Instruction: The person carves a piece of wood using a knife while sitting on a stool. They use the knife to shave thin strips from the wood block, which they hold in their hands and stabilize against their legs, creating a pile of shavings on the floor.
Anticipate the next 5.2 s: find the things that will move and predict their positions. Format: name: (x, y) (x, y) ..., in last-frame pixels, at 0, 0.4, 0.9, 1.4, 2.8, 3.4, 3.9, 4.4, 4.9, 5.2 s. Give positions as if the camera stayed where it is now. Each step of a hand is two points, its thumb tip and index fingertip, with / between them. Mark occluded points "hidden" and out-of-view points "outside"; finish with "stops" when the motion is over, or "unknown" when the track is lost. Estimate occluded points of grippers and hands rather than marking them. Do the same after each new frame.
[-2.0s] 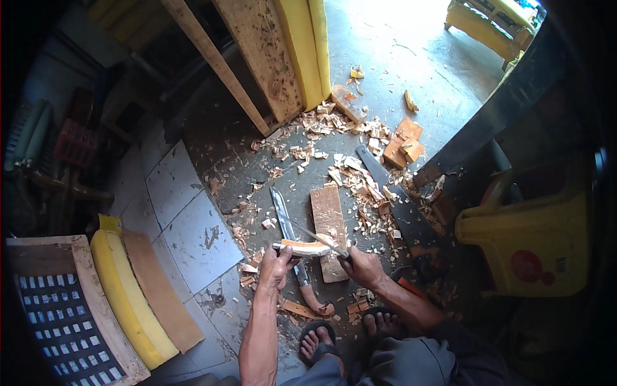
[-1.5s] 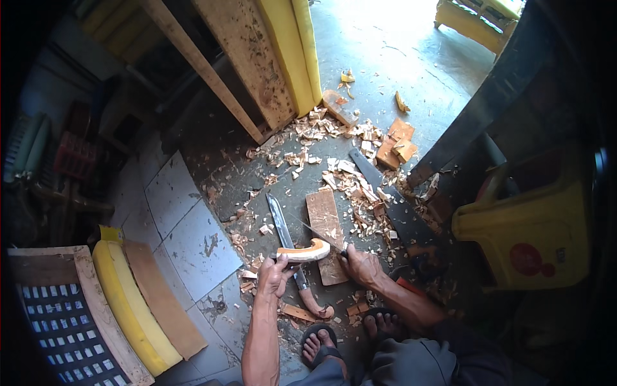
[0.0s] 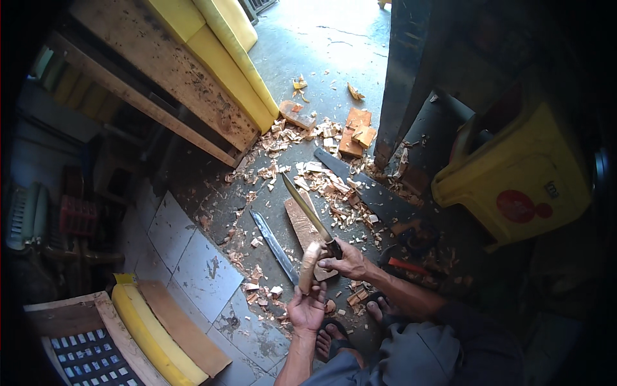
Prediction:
curved carved wooden handle: (308, 264) (309, 260) (307, 257) (299, 274) (307, 263) (311, 258) (311, 258) (296, 273) (296, 275) (317, 278)
black-handled carving knife: (314, 220) (315, 230) (317, 246) (324, 234) (315, 252) (318, 241) (316, 246) (327, 230) (333, 225) (333, 225)
left hand: (295, 287)/(307, 279) (312, 274)/(316, 273) (306, 269)/(304, 273) (308, 292)/(305, 280) (314, 271)/(306, 266) (314, 271)/(308, 265) (316, 271)/(309, 266) (280, 278)/(308, 276) (285, 283)/(295, 266) (283, 279)/(296, 270)
right hand: (321, 261)/(323, 248) (324, 258)/(336, 252) (331, 259)/(339, 252) (346, 252)/(352, 243) (331, 265)/(339, 258) (335, 258)/(342, 252) (334, 260)/(341, 252) (349, 250)/(354, 232) (330, 284)/(330, 264) (337, 268)/(328, 244)

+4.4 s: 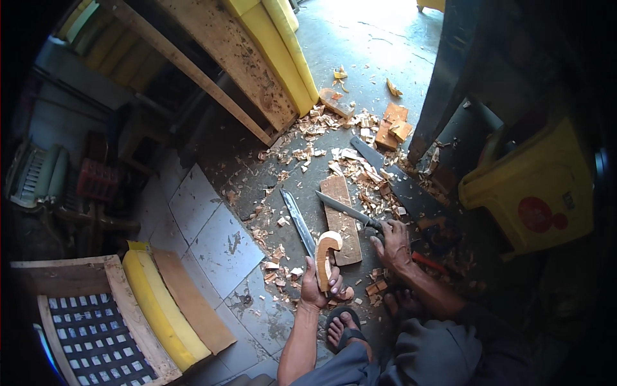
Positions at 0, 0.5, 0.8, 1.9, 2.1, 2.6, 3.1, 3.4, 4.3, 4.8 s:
curved carved wooden handle: (322, 255) (322, 256) (345, 260) (381, 259) (381, 265) (378, 259) (377, 254) (374, 252) (330, 256) (333, 257)
left hand: (305, 258)/(334, 259) (310, 262)/(323, 247) (310, 258)/(323, 251) (371, 274)/(373, 268) (375, 279)/(374, 272) (368, 276)/(366, 268) (367, 274)/(365, 268) (366, 277)/(370, 270) (356, 270)/(344, 259) (352, 268)/(343, 257)
right hand: (374, 239)/(382, 222) (354, 269)/(356, 249) (368, 250)/(360, 227) (382, 232)/(370, 243) (369, 246)/(373, 252) (379, 238)/(362, 242) (397, 220)/(360, 227) (389, 219)/(354, 230) (378, 227)/(354, 244) (356, 246)/(348, 244)

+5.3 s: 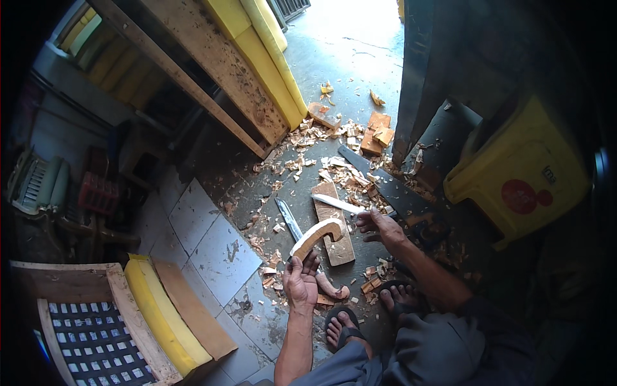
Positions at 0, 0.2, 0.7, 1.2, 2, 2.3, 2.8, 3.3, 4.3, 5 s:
curved carved wooden handle: (314, 234) (314, 236) (314, 239) (321, 243) (340, 265) (344, 265) (342, 264) (326, 260) (318, 256) (325, 241)
black-handled carving knife: (353, 208) (353, 208) (353, 208) (353, 208) (353, 208) (353, 208) (353, 208) (355, 211) (335, 245) (340, 232)
left hand: (294, 258)/(299, 253) (292, 261)/(297, 256) (295, 269)/(304, 258) (303, 273)/(313, 260) (338, 280)/(347, 267) (337, 279)/(356, 262) (333, 278)/(348, 258) (317, 273)/(324, 261) (323, 256)/(320, 260) (330, 244)/(316, 237)
right hand: (374, 208)/(358, 218) (375, 212)/(362, 223) (367, 216)/(354, 231) (350, 230)/(341, 230) (371, 230)/(360, 238) (398, 241)/(389, 248) (386, 241)/(383, 241) (372, 226)/(375, 218) (344, 256)/(353, 251) (354, 251)/(361, 256)

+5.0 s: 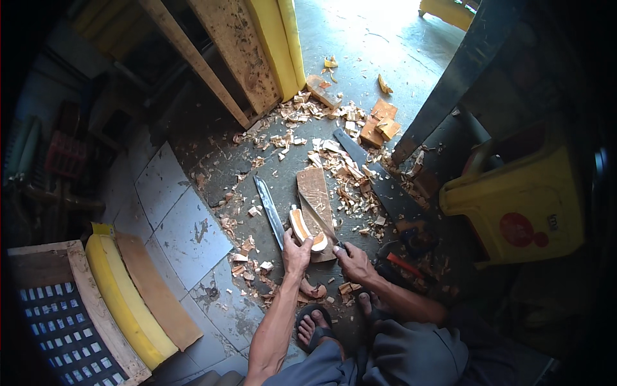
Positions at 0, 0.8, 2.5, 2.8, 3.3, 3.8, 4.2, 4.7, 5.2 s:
curved carved wooden handle: (304, 232) (293, 235) (310, 236) (305, 238) (303, 236) (302, 239) (298, 239) (298, 243) (294, 246)
black-handled carving knife: (325, 227) (309, 240) (312, 222) (315, 229) (309, 225) (317, 240) (317, 237) (309, 239) (302, 236)
left hand: (309, 236)/(294, 225) (277, 226)/(290, 229) (294, 223)/(291, 226) (287, 231)/(286, 235) (286, 228)/(284, 234) (283, 240)/(281, 242) (279, 240)/(281, 243) (275, 244)/(282, 248) (271, 249)/(278, 252)
right hand: (337, 249)/(342, 254) (321, 259)/(325, 248) (331, 258)/(336, 239) (330, 256)/(335, 246) (329, 255)/(334, 247) (326, 258)/(329, 247) (327, 260)/(332, 249) (320, 261)/(327, 253) (321, 264)/(327, 255)

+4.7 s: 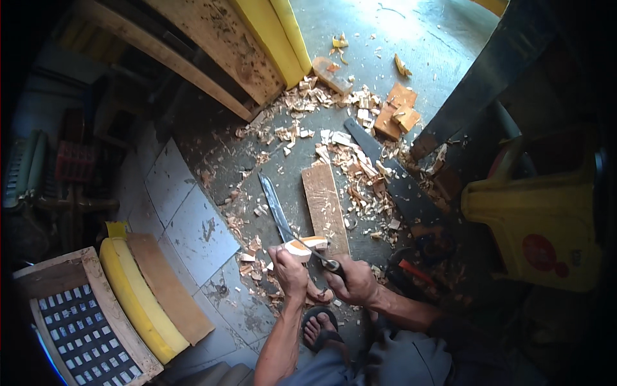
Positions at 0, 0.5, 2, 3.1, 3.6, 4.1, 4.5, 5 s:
black-handled carving knife: (311, 250) (304, 247) (294, 247) (297, 252) (301, 245) (313, 251) (318, 252) (306, 228)
left hand: (280, 249)/(287, 250) (276, 252)/(285, 254) (278, 253)/(283, 255) (280, 254)/(285, 255) (281, 254)/(287, 255) (281, 256)/(288, 256) (273, 248)/(282, 246) (295, 248)/(299, 256)

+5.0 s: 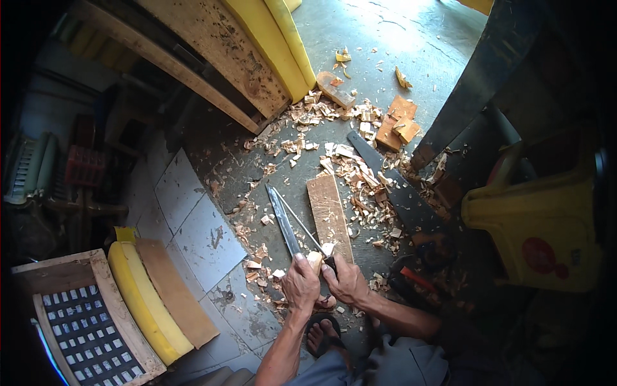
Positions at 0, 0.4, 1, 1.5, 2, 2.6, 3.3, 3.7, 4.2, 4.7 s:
curved carved wooden handle: (318, 257) (318, 259) (318, 256) (318, 258) (318, 259) (319, 261) (316, 260) (317, 263) (319, 265) (359, 293)
black-handled carving knife: (310, 236) (317, 250) (321, 258) (312, 247) (310, 245) (324, 265) (310, 250) (330, 245) (346, 220) (348, 238)
left hand: (299, 255)/(304, 263) (296, 254)/(304, 260) (296, 253)/(305, 262) (298, 254)/(305, 259) (298, 257)/(304, 259) (296, 259)/(302, 262) (294, 260)/(302, 263) (289, 261)/(300, 267) (291, 281)/(304, 273) (317, 302)/(338, 292)
right hand: (325, 267)/(332, 262) (333, 284)/(341, 277) (330, 278)/(341, 272) (332, 279)/(342, 275) (330, 277)/(341, 272) (330, 277)/(340, 272) (330, 276)/(340, 272) (340, 273)/(348, 267) (361, 260)/(362, 234) (345, 315)/(348, 303)

